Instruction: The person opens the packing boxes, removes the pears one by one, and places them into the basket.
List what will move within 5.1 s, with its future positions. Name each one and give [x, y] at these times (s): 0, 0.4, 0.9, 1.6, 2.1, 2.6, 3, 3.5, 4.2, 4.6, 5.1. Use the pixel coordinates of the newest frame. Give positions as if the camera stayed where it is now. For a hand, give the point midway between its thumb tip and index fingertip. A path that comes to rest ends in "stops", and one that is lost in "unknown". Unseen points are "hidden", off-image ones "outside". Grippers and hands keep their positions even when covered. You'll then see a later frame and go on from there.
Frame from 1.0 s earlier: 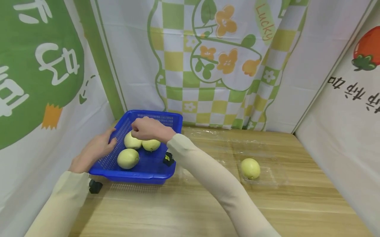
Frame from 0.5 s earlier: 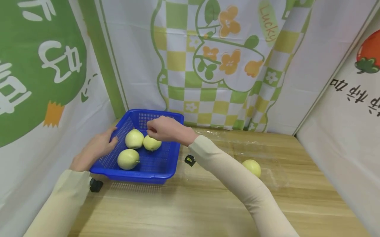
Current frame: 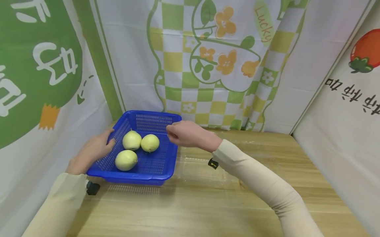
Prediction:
right hand: [170, 135] [181, 142] [194, 141] [216, 146] [230, 156] [234, 162] [235, 166] [234, 168] [234, 170] [235, 169] [238, 170]

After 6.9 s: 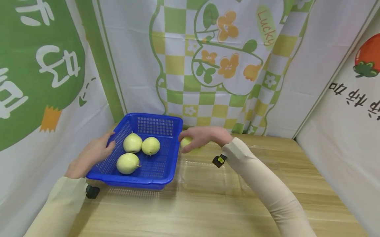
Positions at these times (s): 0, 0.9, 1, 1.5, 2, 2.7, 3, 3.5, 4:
yellow-green pear: [190, 142] [157, 157] [156, 157] [156, 160] [153, 160] [153, 163] stops
left hand: [111, 136] [111, 136] [111, 136] [111, 136] [111, 136] [111, 136] [111, 136] [111, 136] [123, 139]
right hand: [176, 147] [143, 160] [143, 160] [143, 162] [139, 162] [141, 164] [142, 157] [155, 147] [173, 139]

